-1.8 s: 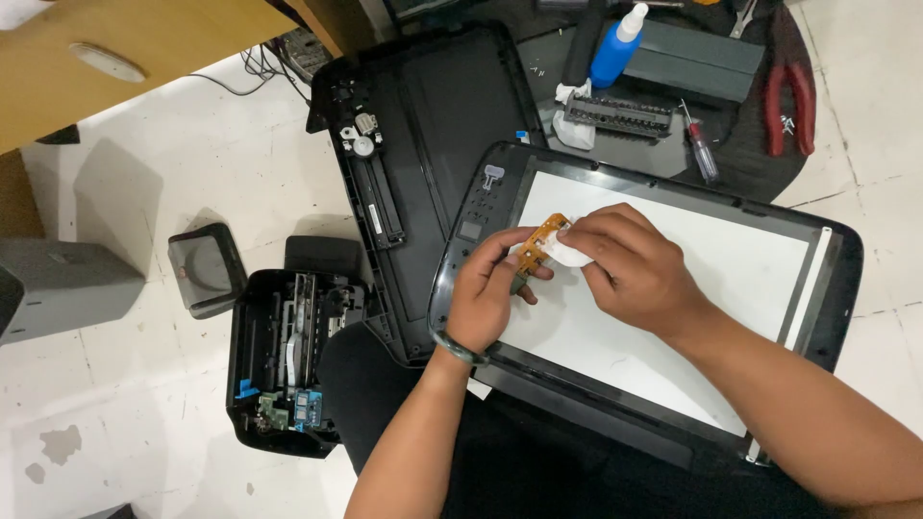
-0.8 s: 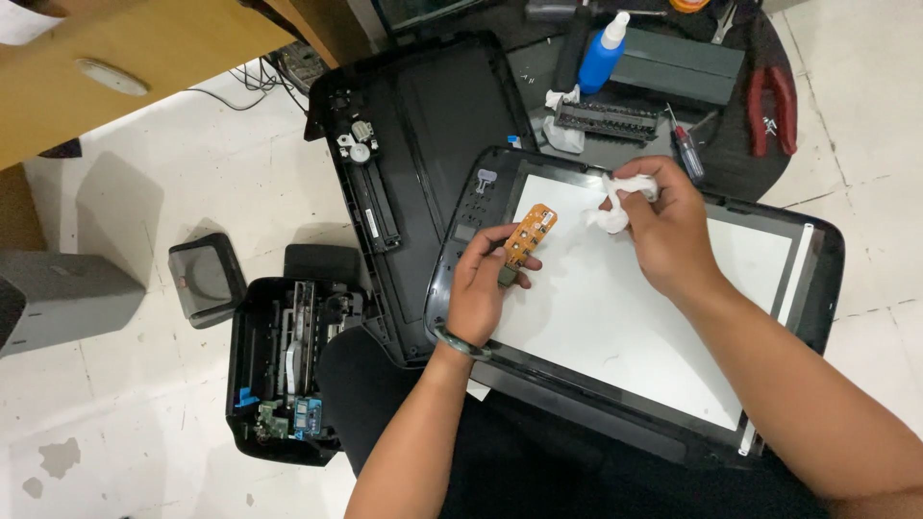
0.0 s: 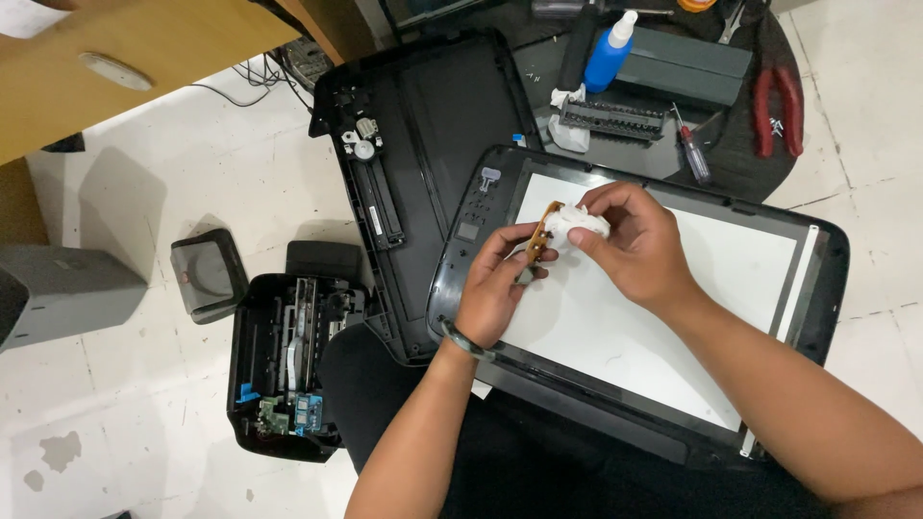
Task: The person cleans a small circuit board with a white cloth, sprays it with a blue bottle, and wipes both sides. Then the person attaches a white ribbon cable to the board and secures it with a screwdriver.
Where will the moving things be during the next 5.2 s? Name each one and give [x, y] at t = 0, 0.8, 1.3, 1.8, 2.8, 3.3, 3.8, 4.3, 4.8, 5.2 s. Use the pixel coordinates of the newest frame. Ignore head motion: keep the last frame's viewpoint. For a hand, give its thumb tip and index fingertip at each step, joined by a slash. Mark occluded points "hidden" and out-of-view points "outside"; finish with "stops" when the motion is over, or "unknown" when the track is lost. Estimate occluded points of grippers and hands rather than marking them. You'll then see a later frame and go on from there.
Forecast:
small orange and green circuit board: [538, 239] [538, 252] [539, 254] [534, 250] [469, 207] [485, 215] [511, 225] [547, 248] [552, 264] [546, 259]
white cleaning cloth: [575, 225] [555, 229] [554, 225] [567, 220] [510, 371] [535, 313] [565, 245] [578, 217] [582, 222] [589, 214]
left hand: [522, 256]/[532, 227] [529, 252]/[538, 224] [520, 247]/[537, 230] [514, 246]/[534, 231] [451, 224]/[454, 188] [470, 235]/[466, 180] [501, 250]/[482, 181] [532, 265]/[544, 218] [540, 265]/[555, 232] [533, 258]/[552, 224]
right hand: [571, 232]/[591, 216] [550, 227]/[544, 218] [574, 232]/[553, 235] [583, 228]/[557, 228] [523, 361]/[508, 373] [573, 298]/[556, 295] [569, 248]/[557, 227] [595, 225]/[565, 227] [586, 223]/[565, 228] [598, 213]/[572, 223]

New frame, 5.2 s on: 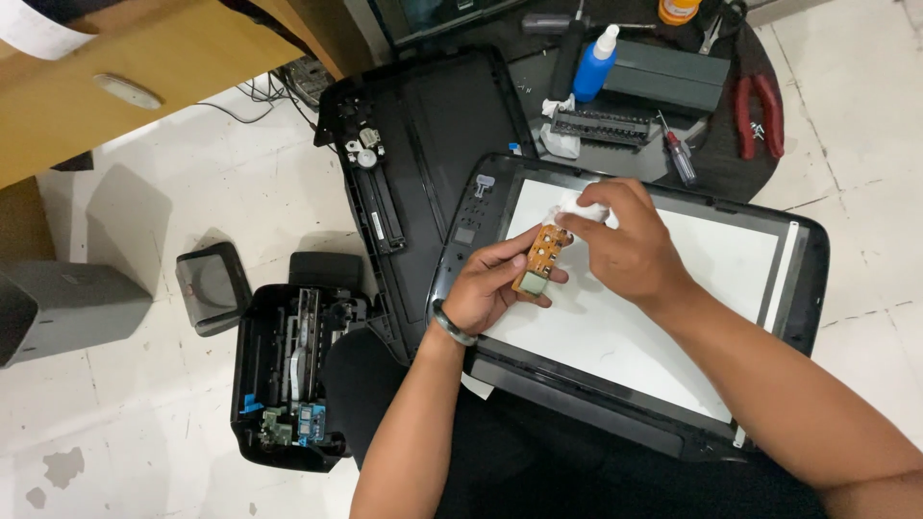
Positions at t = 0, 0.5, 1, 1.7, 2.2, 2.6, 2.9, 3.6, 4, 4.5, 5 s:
small orange and green circuit board: [541, 258] [539, 253] [543, 248] [535, 246] [536, 238] [529, 227] [530, 227] [525, 222] [508, 227] [501, 232] [495, 232]
white cleaning cloth: [580, 213] [576, 213] [612, 188] [610, 191] [585, 196] [579, 212] [562, 220] [550, 235] [603, 189] [543, 233] [560, 259]
left hand: [528, 257]/[546, 225] [527, 257]/[546, 224] [526, 255]/[546, 221] [515, 253]/[528, 223] [518, 250]/[531, 220] [513, 247]/[519, 209] [516, 249]/[521, 207] [522, 252]/[520, 214] [516, 257]/[505, 204] [516, 260]/[499, 206] [522, 256]/[496, 210]
right hand: [588, 212]/[565, 223] [572, 217]/[567, 207] [623, 188]/[586, 202] [617, 195]/[587, 210] [597, 196]/[565, 210] [594, 215]/[560, 222] [584, 224]/[543, 228] [548, 241]/[537, 248] [608, 197]/[591, 186] [553, 235]/[538, 230] [566, 248]/[553, 256]

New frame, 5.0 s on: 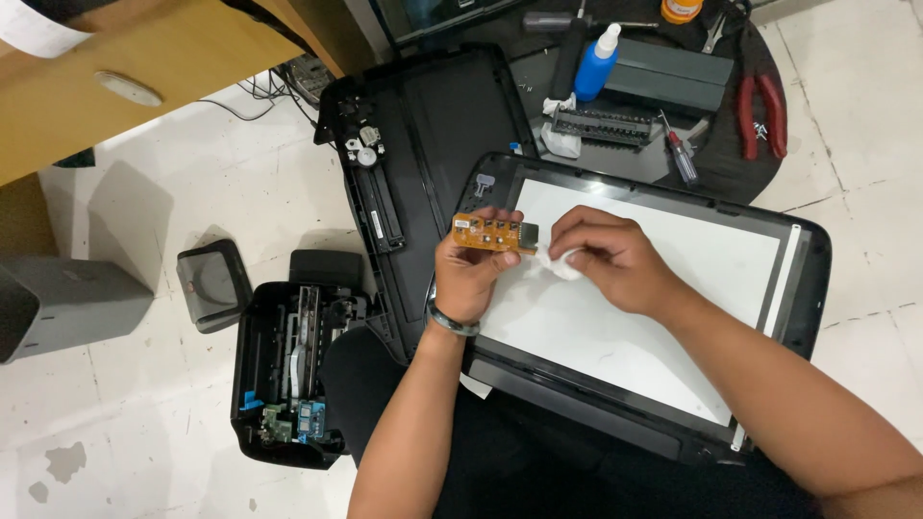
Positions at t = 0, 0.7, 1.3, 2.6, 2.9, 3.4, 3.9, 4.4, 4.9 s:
white cleaning cloth: [560, 261] [581, 232] [544, 240] [560, 246] [564, 230] [526, 260] [550, 231] [538, 261] [575, 244]
left hand: [521, 258]/[496, 211] [525, 256]/[499, 210] [537, 255]/[509, 216] [515, 249]/[489, 207] [523, 255]/[496, 211] [509, 244]/[481, 206] [520, 257]/[492, 212] [517, 256]/[485, 212] [505, 250]/[474, 212]
right hand: [566, 250]/[553, 258] [564, 232]/[563, 217] [548, 237]/[539, 241] [559, 246]/[550, 243] [569, 229]/[555, 221] [552, 260]/[527, 267] [557, 236]/[540, 230] [542, 258]/[523, 255] [567, 229]/[554, 225]

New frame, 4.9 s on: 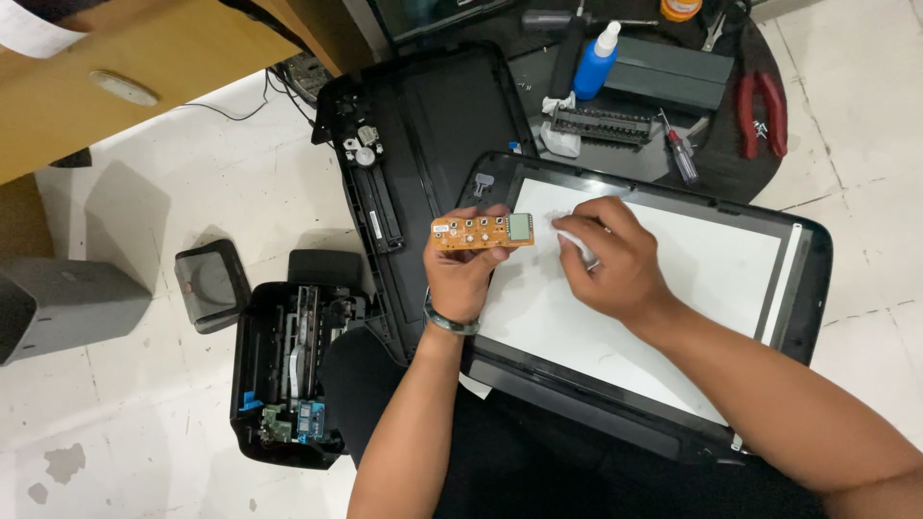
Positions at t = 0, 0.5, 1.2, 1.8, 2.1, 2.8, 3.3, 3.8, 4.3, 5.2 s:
small orange and green circuit board: [482, 232] [486, 231] [545, 253] [533, 236] [544, 234] stops
white cleaning cloth: [575, 244] [547, 277] [564, 214] [584, 196] [583, 224] [595, 195] [565, 211] [590, 208] [561, 218] [571, 211]
left hand: [505, 250]/[473, 211] [504, 252]/[477, 207] [531, 255]/[564, 247] [511, 245]/[549, 238] [549, 259]/[535, 214] [513, 240]/[536, 225] [526, 245]/[540, 221] [520, 240]/[537, 221] [524, 247]/[539, 225] [525, 249]/[532, 210]
right hand: [567, 229]/[554, 225] [546, 273]/[534, 280] [574, 219]/[550, 228] [607, 196]/[586, 196] [589, 195]/[572, 191] [608, 189]/[597, 178] [571, 217]/[558, 204] [595, 202]/[586, 195] [560, 218]/[549, 211] [573, 213]/[570, 206]

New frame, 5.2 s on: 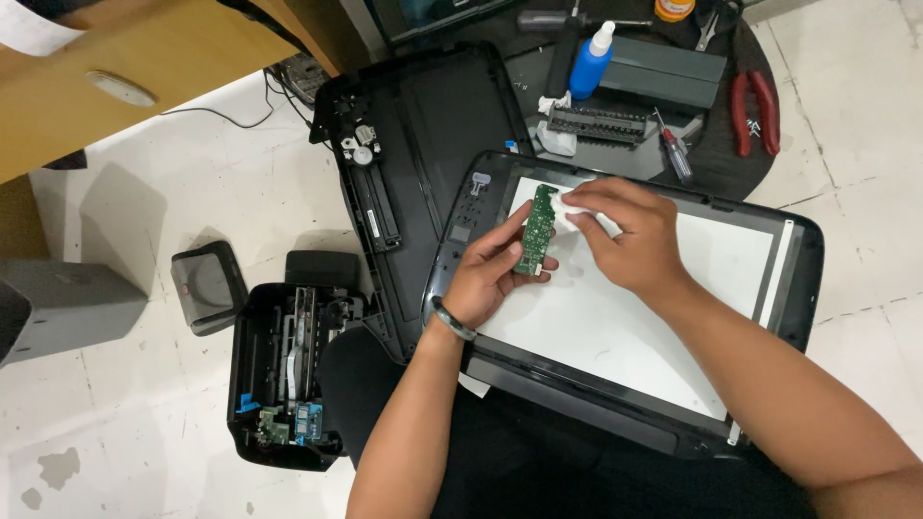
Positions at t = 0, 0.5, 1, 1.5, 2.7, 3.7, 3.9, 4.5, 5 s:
small orange and green circuit board: [537, 231] [546, 251] [543, 236] [541, 232] [530, 226] [539, 230] [531, 224] [520, 207] [501, 215]
white cleaning cloth: [567, 208] [565, 222] [587, 198] [577, 199] [539, 217] [552, 199] [541, 211] [519, 242] [553, 252]
left hand: [521, 246]/[528, 208] [532, 260]/[542, 222] [525, 250]/[536, 213] [523, 246]/[533, 210] [515, 244]/[516, 206] [525, 246]/[530, 206] [514, 243]/[518, 207] [503, 236]/[501, 203] [498, 244]/[488, 188]
right hand: [568, 210]/[565, 202] [587, 205]/[561, 218] [603, 185]/[585, 187] [584, 196]/[573, 197] [555, 217]/[543, 230] [567, 203]/[554, 213] [554, 220]/[539, 233] [539, 255]/[518, 269] [546, 263]/[562, 249]

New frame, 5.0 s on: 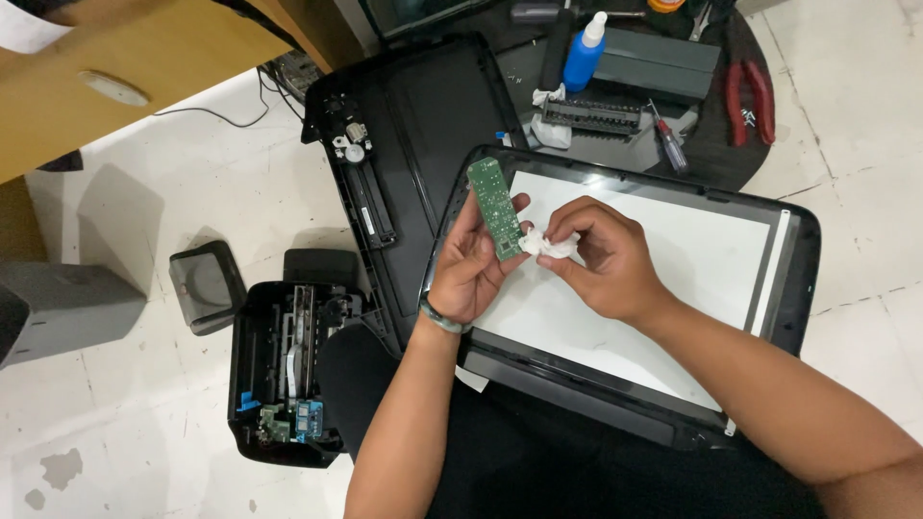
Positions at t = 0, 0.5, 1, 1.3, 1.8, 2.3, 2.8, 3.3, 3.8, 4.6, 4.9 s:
small orange and green circuit board: [496, 209] [487, 225] [488, 227] [489, 226] [489, 220] [520, 233] [481, 185] stops
white cleaning cloth: [548, 245] [529, 250] [542, 251] [543, 249] [559, 241] [578, 211] [545, 224] [505, 217] [483, 202] [499, 217] [500, 219]
blue spray bottle: [584, 53] [584, 53] [584, 53] [584, 53] [584, 53] [584, 53] [584, 53] [584, 53] [589, 27] [550, 267] [551, 265]
left hand: [493, 239]/[483, 182] [507, 257]/[496, 208] [510, 254]/[495, 208] [514, 255]/[499, 208] [505, 245]/[492, 198] [509, 244]/[513, 215] [511, 229]/[509, 192] [490, 215]/[489, 203] [470, 206]/[472, 206] [496, 211]/[480, 196] [498, 208]/[500, 199]
right hand: [542, 256]/[557, 242] [542, 246]/[526, 243] [558, 244]/[534, 247] [542, 248]/[519, 251] [562, 231]/[551, 232] [577, 198]/[572, 190] [553, 217]/[550, 207] [571, 154]/[572, 133] [586, 27]/outside [552, 223]/[518, 192] [552, 225]/[520, 204]

